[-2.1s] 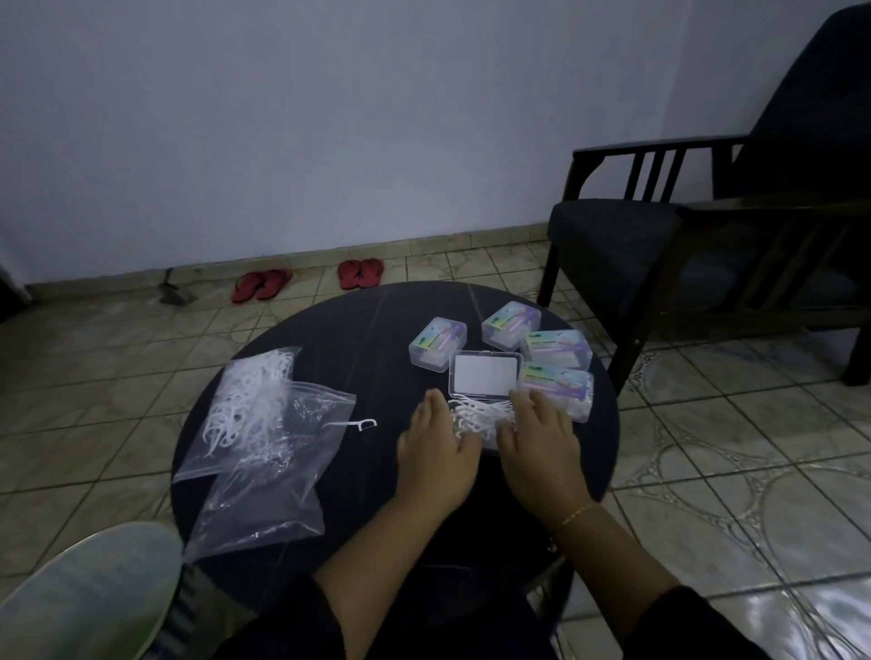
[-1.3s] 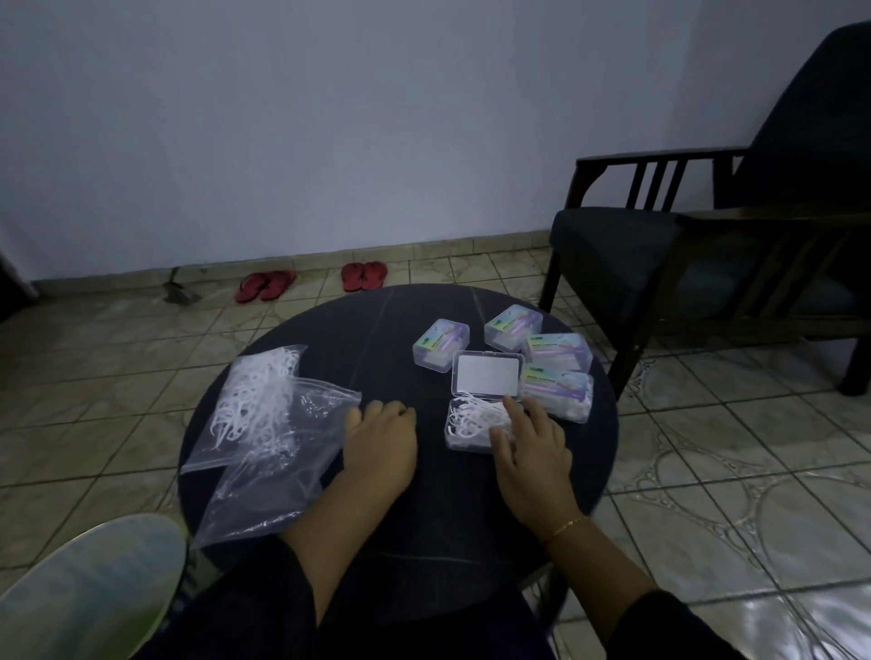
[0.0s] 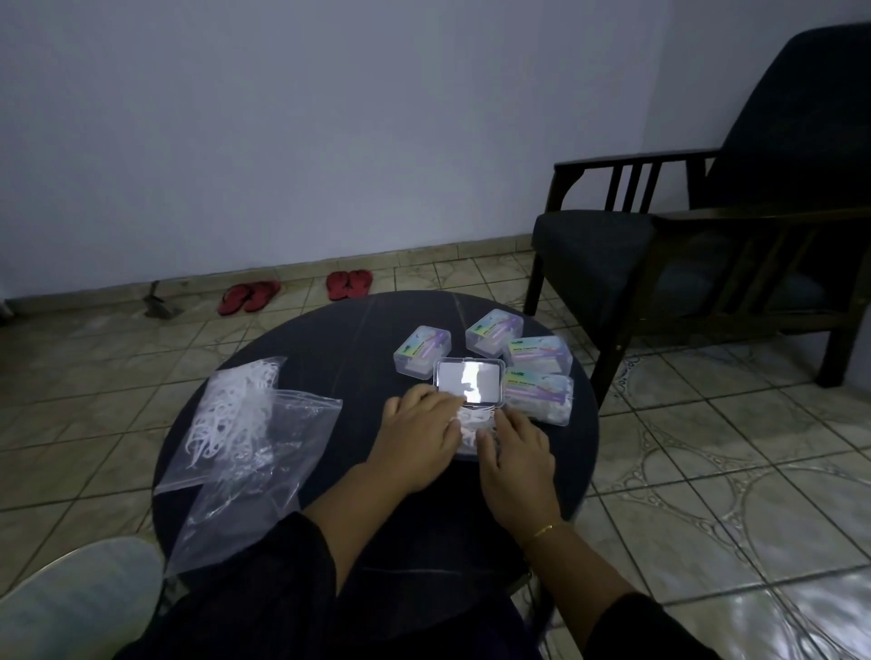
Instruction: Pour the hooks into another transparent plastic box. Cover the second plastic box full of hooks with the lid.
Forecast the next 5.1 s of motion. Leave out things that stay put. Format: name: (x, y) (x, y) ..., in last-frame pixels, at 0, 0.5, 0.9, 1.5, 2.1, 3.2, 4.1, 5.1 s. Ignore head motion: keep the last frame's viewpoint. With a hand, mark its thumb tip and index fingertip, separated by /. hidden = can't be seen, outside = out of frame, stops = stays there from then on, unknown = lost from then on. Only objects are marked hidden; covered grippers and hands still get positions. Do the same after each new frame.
clear plastic floss pick box: (470, 408) (467, 413) (453, 419) (453, 423) (451, 435) (443, 409) (427, 355) (381, 333)
clear plastic floss pick box: (538, 395) (538, 395) (538, 395) (538, 395) (538, 395) (538, 395) (497, 375) (431, 341)
clear plastic floss pick box: (422, 351) (422, 351) (422, 351) (422, 351) (422, 351) (422, 351) (360, 354) (438, 375)
clear plastic floss pick box: (538, 355) (538, 355) (538, 355) (538, 355) (538, 355) (538, 355) (538, 355) (560, 369)
left hand: (456, 411)/(465, 385) (448, 438)/(421, 384) (431, 433)/(409, 403) (460, 448)/(395, 398) (455, 447)/(399, 405) (441, 423)/(420, 385) (392, 374)/(370, 374) (465, 399)/(446, 383)
right hand: (484, 426)/(491, 401) (500, 429)/(500, 397) (484, 427)/(479, 417) (479, 386)/(496, 363) (470, 442)/(462, 418) (460, 424)/(453, 394) (428, 373)/(448, 342) (489, 366)/(495, 340)

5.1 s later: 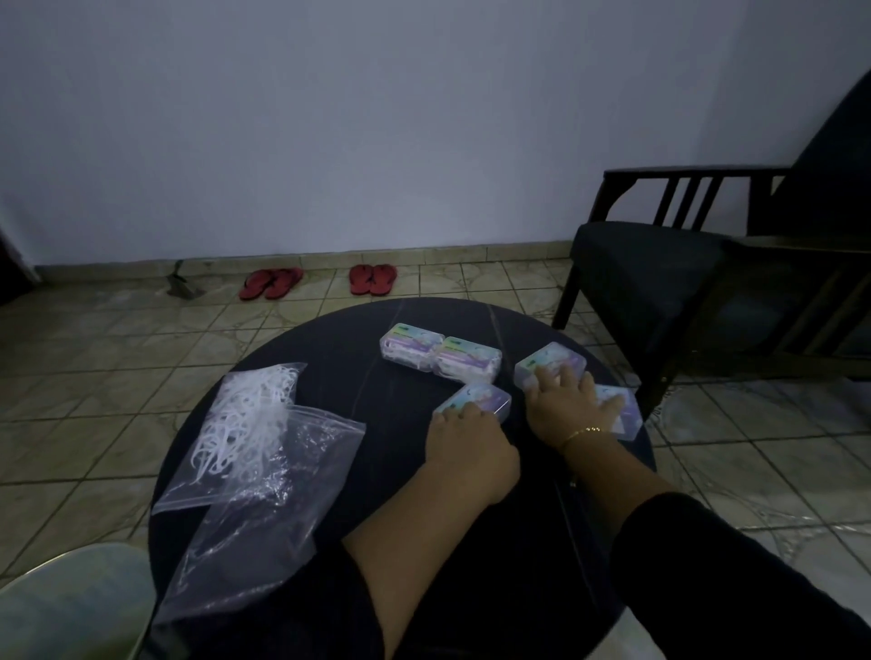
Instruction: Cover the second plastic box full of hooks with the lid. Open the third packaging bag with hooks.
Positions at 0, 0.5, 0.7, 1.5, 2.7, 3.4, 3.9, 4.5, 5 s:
clear plastic floss pick box: (474, 404) (489, 415) stops
clear plastic floss pick box: (615, 411) (599, 431) stops
clear plastic floss pick box: (548, 365) (552, 385) stops
zip bag of white floss picks: (242, 429) (242, 429) (255, 409) (240, 444) (288, 488) (296, 494) (291, 493) stops
empty clear zip bag: (265, 510) (265, 510) (293, 518) (313, 470) outside stops
left hand: (505, 439)/(482, 414) (339, 406)/(339, 379) (268, 433)/(270, 409) (207, 512)/(240, 395) (388, 515)/(383, 434) (394, 514)/(380, 528) (374, 498)/(374, 524) (381, 501)/(381, 517) (373, 502)/(372, 467)
right hand: (530, 398)/(538, 367) (376, 416)/(378, 381) (282, 488)/(275, 463) (304, 485)/(309, 455) (393, 499)/(384, 494) (391, 499)/(377, 502) (374, 523)/(374, 516) (376, 530)/(372, 529) (388, 519)/(380, 529)

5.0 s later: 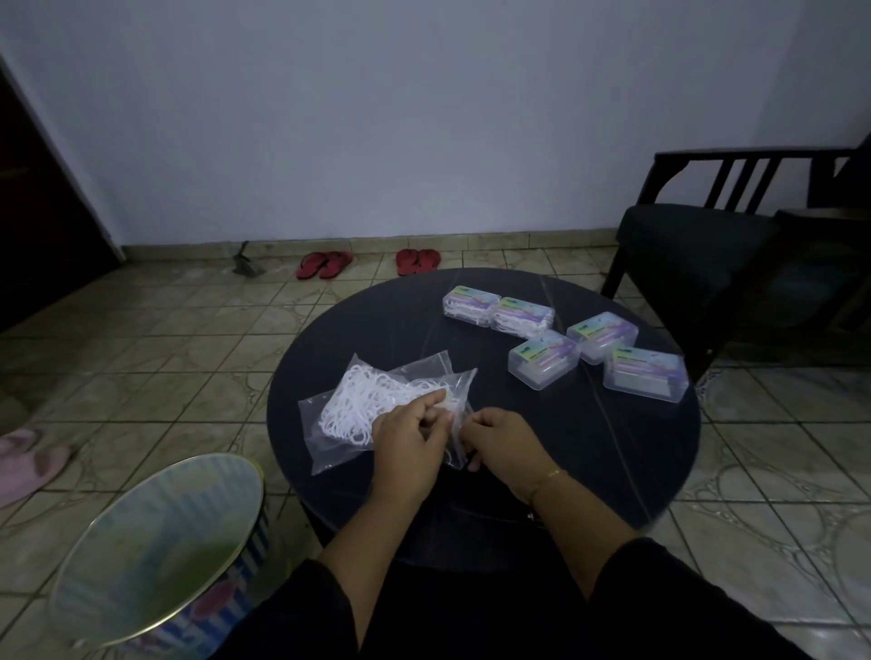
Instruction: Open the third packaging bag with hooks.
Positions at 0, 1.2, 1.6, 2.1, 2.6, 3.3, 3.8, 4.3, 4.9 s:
zip bag of white floss picks: (381, 406) (437, 413) (432, 404) (428, 383) (431, 375) (445, 361) (445, 364) (440, 361) (441, 351)
pile of white floss picks: hidden hidden hidden hidden hidden (502, 412) (501, 428) (510, 442) (505, 433)
left hand: (452, 408)/(449, 384) (470, 465)/(448, 349) (426, 450)/(425, 357) (408, 410)/(412, 349) (397, 393)/(437, 313) (400, 383)/(454, 305) (422, 350)/(462, 288) (412, 354)/(452, 289) (411, 342)/(438, 296)
right hand: (462, 426)/(455, 435) (474, 378)/(471, 412) (489, 369)/(483, 371) (473, 413)/(459, 402) (477, 425)/(462, 389) (501, 424)/(513, 400) (494, 417)/(496, 408) (466, 410)/(473, 414) (498, 413)/(499, 390)

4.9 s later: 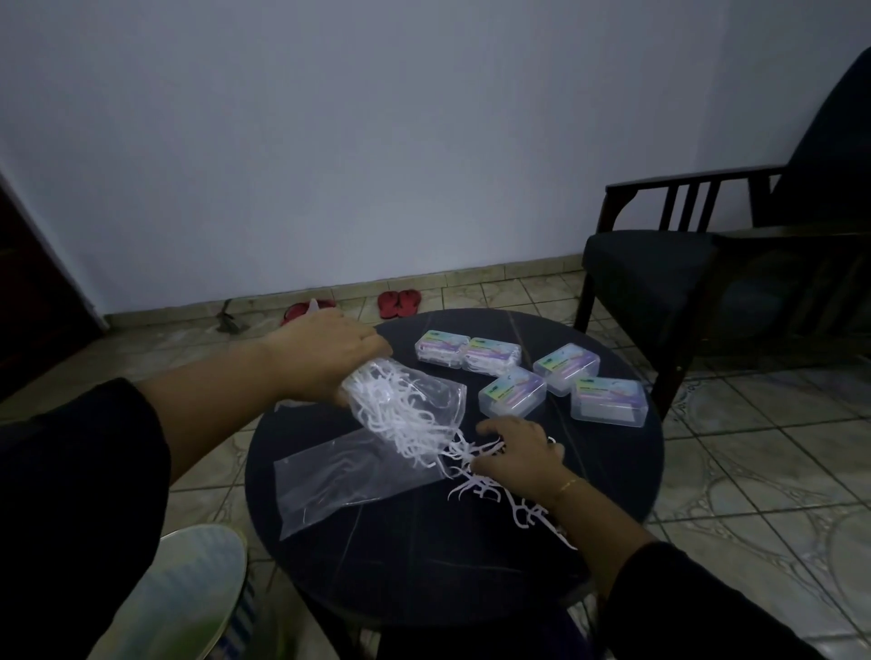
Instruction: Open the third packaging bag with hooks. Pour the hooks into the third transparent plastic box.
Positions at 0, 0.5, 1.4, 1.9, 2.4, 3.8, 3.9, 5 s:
clear plastic floss pick box: (608, 401) (608, 401) (608, 401) (608, 401) (608, 401) (583, 410) (565, 424) (552, 439)
zip bag of white floss picks: (403, 406) (400, 395) (408, 400) (389, 451) (378, 454) (316, 428) stops
pile of white floss picks: (479, 476) (487, 492) (484, 512) (478, 505) (456, 479) (423, 443) stops
left hand: (376, 399)/(399, 351) (374, 395)/(395, 346) (387, 406)/(400, 350) (362, 467)/(377, 428) (363, 507)/(368, 409) (539, 468)/(537, 436) (539, 470)/(522, 421) (540, 471)/(520, 432)
right hand: (469, 457)/(470, 433) (467, 451)/(466, 446) (421, 429)/(449, 456) (460, 464)/(472, 420) (423, 514)/(440, 442) (574, 429)/(571, 394) (563, 440)/(550, 404) (563, 402)/(560, 398)

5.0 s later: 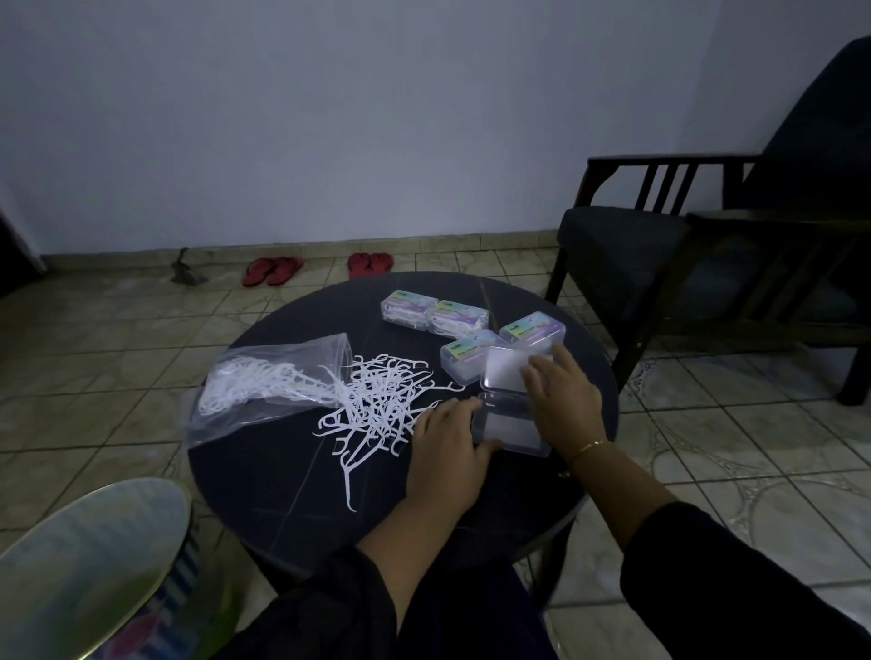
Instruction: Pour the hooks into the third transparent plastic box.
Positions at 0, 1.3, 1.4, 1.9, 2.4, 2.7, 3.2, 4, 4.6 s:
clear plastic floss pick box: (512, 401) (511, 406) (511, 406) (511, 406) (511, 406) (511, 406) (511, 406) (519, 406) (536, 404)
left hand: (497, 432)/(480, 394) (361, 476)/(363, 414) (373, 465)/(367, 410) (374, 440)/(350, 401) (371, 436)/(364, 411) (373, 450)/(370, 442) (381, 440)/(389, 429) (458, 394)/(471, 379) (507, 408)/(511, 372)
right hand: (526, 366)/(523, 363) (380, 447)/(433, 417) (378, 450)/(435, 415) (412, 416)/(420, 391) (419, 418)/(427, 412) (437, 407)/(444, 404) (512, 407)/(510, 396) (521, 412)/(544, 377) (553, 423)/(555, 380)

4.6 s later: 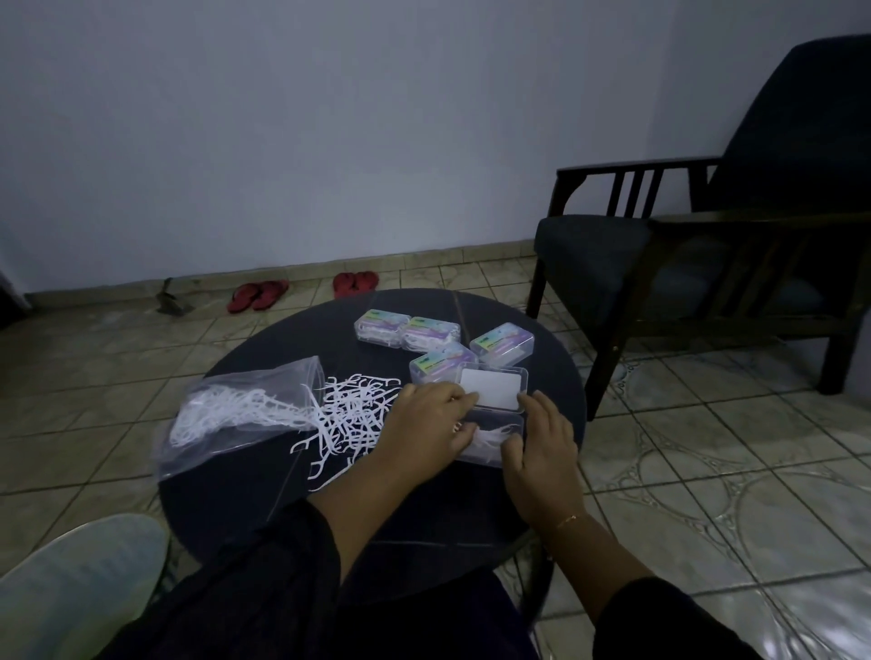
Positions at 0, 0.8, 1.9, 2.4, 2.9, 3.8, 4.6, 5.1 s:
clear plastic floss pick box: (491, 416) (472, 418) (472, 418) (472, 418) (472, 418) (472, 418) (490, 415) (478, 418)
pile of white floss picks: (351, 416) (351, 416) (340, 420) (344, 417) (355, 416) (372, 419) (354, 415) (354, 415)
left hand: (473, 421)/(476, 385) (343, 460)/(300, 419) (338, 462)/(320, 444) (332, 451)/(325, 442) (336, 451)/(321, 454) (349, 413)/(347, 397) (479, 425)/(480, 399) (453, 426)/(461, 413)
right hand: (513, 434)/(519, 390) (362, 455)/(376, 403) (390, 448)/(401, 432) (398, 417)/(419, 402) (481, 391)/(491, 388) (482, 422)/(482, 407) (517, 429)/(517, 405) (490, 432)/(482, 416)

